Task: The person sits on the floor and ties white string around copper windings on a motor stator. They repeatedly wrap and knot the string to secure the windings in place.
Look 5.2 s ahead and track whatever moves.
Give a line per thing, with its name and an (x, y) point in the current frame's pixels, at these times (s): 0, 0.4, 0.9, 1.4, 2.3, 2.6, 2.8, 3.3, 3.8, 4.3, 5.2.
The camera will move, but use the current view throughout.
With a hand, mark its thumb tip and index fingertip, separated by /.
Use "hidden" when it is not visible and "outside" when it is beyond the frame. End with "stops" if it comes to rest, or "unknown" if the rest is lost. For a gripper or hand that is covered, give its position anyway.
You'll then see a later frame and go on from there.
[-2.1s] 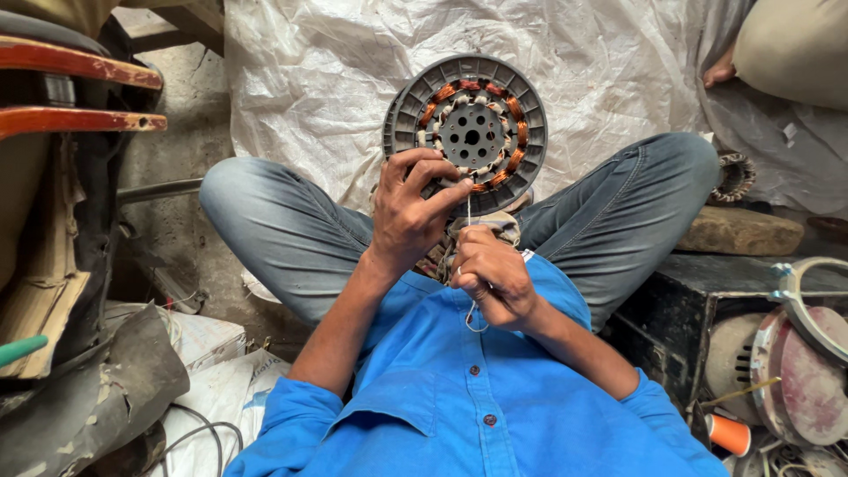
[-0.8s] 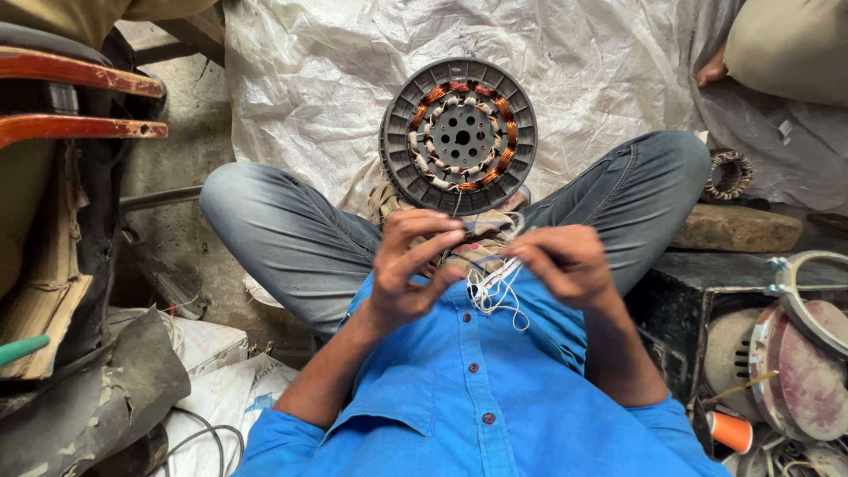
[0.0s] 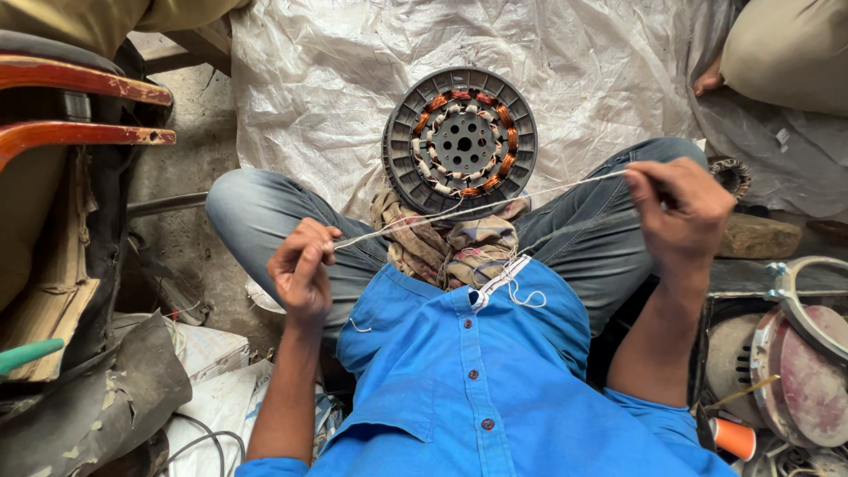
white string: (477, 208) (477, 258) (426, 205) (434, 235) (410, 215) (451, 227) (461, 251) (462, 229) (449, 254) (439, 264) (388, 222)
left hand: (312, 247)/(323, 248) (471, 306)/(467, 253) (282, 199)/(252, 181) (346, 235)/(357, 236) (250, 215)/(263, 203) (480, 288)/(469, 237) (447, 263)/(445, 247) (450, 269)/(433, 224) (430, 269)/(436, 262) (425, 275)/(420, 280) (457, 248)/(453, 238)
right hand: (629, 172)/(634, 167) (484, 286)/(488, 273) (551, 218)/(558, 209) (510, 243)/(514, 231) (551, 214)/(555, 205) (479, 272)/(484, 260) (495, 255)/(499, 243) (491, 261)/(495, 249) (525, 231)/(522, 216) (599, 229)/(601, 217) (479, 252)/(482, 239)

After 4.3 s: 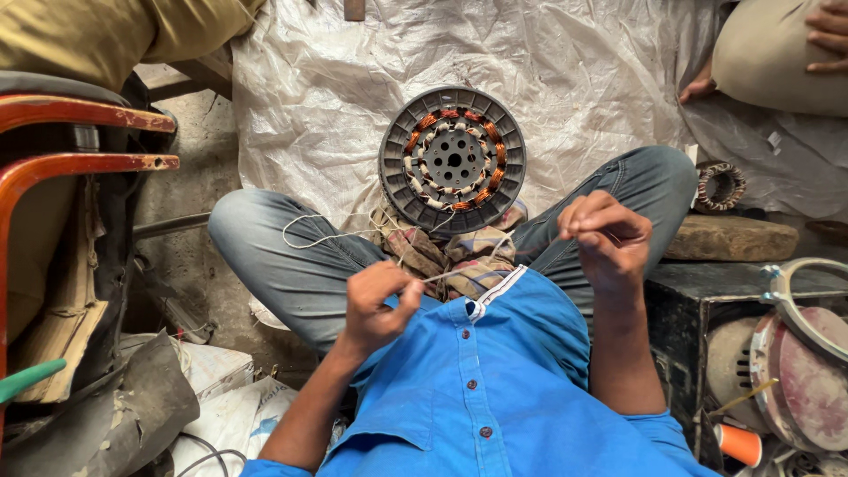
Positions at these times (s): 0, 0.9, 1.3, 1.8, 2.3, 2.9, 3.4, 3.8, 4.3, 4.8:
white string: (431, 276) (380, 236) (377, 229) (372, 227) (370, 229) (368, 228) (369, 229) (370, 231) (424, 258) (416, 248)
left hand: (418, 287)/(414, 291) (448, 259)/(443, 250) (460, 241)/(457, 236) (449, 227)/(441, 215) (448, 228)/(442, 217) (446, 229)/(443, 219) (453, 228)/(450, 207) (460, 227)/(459, 215) (463, 249)/(460, 237) (456, 279)/(460, 270)
right hand: (585, 236)/(586, 224) (470, 263)/(472, 249) (485, 228)/(491, 220) (484, 190)/(487, 188) (486, 188)/(489, 187) (479, 192)/(481, 189) (461, 185)/(462, 175) (461, 183)/(462, 170) (432, 345)/(423, 323) (467, 271)/(458, 246)

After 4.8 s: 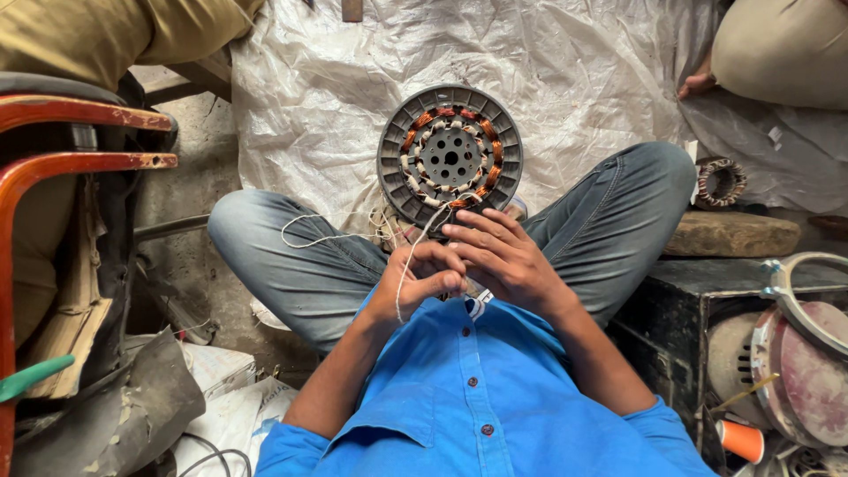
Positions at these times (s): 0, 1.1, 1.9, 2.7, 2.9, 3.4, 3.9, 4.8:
white string: (413, 249) (482, 212) (479, 227) (550, 208) (559, 209) (557, 208) (580, 210) (571, 234)
left hand: (454, 280)/(458, 270) (428, 228)/(440, 233) (427, 233)/(438, 238) (422, 230)/(432, 233) (424, 230)/(434, 232) (420, 239)/(428, 236) (423, 256)/(439, 247) (420, 212)/(427, 194)
right hand: (464, 272)/(455, 247) (508, 233)/(515, 211) (519, 262)/(512, 253) (653, 194)/(639, 205) (705, 168)/(744, 149) (664, 175)/(644, 180) (490, 236)/(496, 214) (521, 325)/(521, 312)

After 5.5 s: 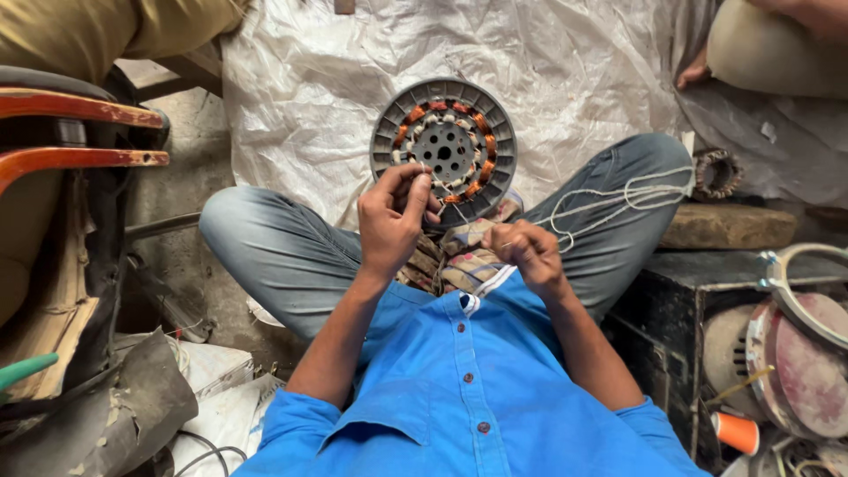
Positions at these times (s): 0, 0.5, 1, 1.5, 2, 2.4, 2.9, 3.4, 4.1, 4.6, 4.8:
white string: (563, 219) (578, 205) (573, 208) (563, 205) (564, 192) (570, 179) (562, 200) (538, 247) (560, 242) (565, 243) (567, 241)
left hand: (427, 180)/(432, 172) (432, 201)/(437, 190) (420, 194)/(424, 183) (438, 210)/(432, 190) (434, 207)/(424, 199) (434, 208)/(437, 193) stops
right hand: (526, 239)/(512, 257) (524, 234)/(538, 223) (439, 217)/(437, 203) (453, 220)/(460, 212) (440, 200)/(437, 190) (436, 180)/(434, 168) (464, 231)/(474, 206) (468, 344)/(459, 335) (451, 348)/(452, 339) (453, 360)/(456, 352) (443, 356)/(445, 348)

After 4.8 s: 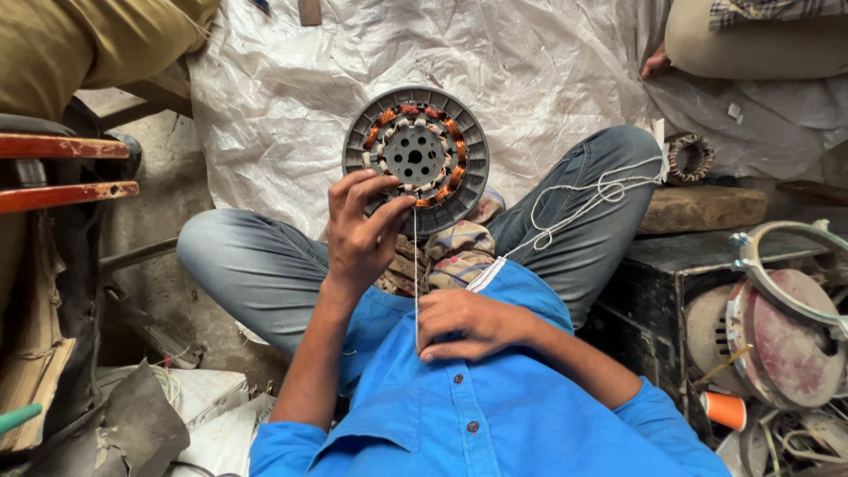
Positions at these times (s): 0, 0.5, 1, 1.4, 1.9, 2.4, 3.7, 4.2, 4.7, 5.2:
white string: (538, 240) (530, 239) (492, 254) (496, 239) (498, 240) (525, 235) (452, 248) (525, 243) (439, 222) (413, 246)
left hand: (405, 216)/(409, 202) (431, 256)/(431, 242) (431, 280)/(430, 270) (427, 278)/(425, 266) (436, 284)/(432, 270) (442, 292)/(440, 275) (371, 277)/(382, 273) (435, 309)/(430, 260) (303, 249)/(271, 230) (295, 276)/(309, 268)
right hand: (426, 367)/(428, 358) (455, 361)/(456, 351) (500, 264)/(504, 257) (508, 237)/(506, 233) (510, 238)/(514, 229) (462, 291)/(451, 285) (494, 245)/(492, 233) (425, 292)/(426, 282) (485, 243)/(487, 232) (478, 237)/(480, 226)

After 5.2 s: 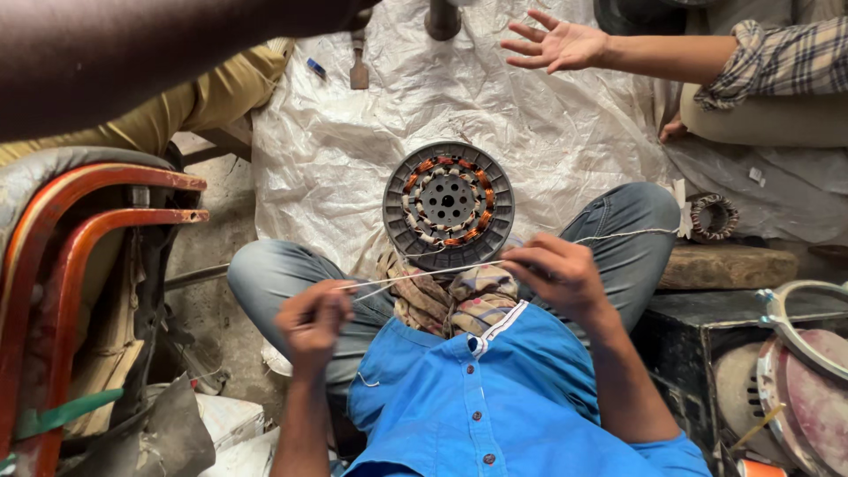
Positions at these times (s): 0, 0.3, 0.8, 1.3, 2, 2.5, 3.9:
white string: (444, 270) (422, 264) (427, 262) (400, 262) (388, 274) (372, 266) (343, 257)
left hand: (335, 290)/(347, 285) (311, 266)/(282, 254) (277, 281)/(291, 271) (451, 311)/(452, 291) (469, 318)/(468, 279) (432, 301)/(435, 293) (462, 237)/(459, 216)
right hand: (506, 266)/(508, 256) (495, 287)/(499, 275) (512, 263)/(514, 254) (468, 302)/(470, 290) (464, 303)/(467, 291) (535, 282)/(541, 274) (468, 269)/(475, 259)

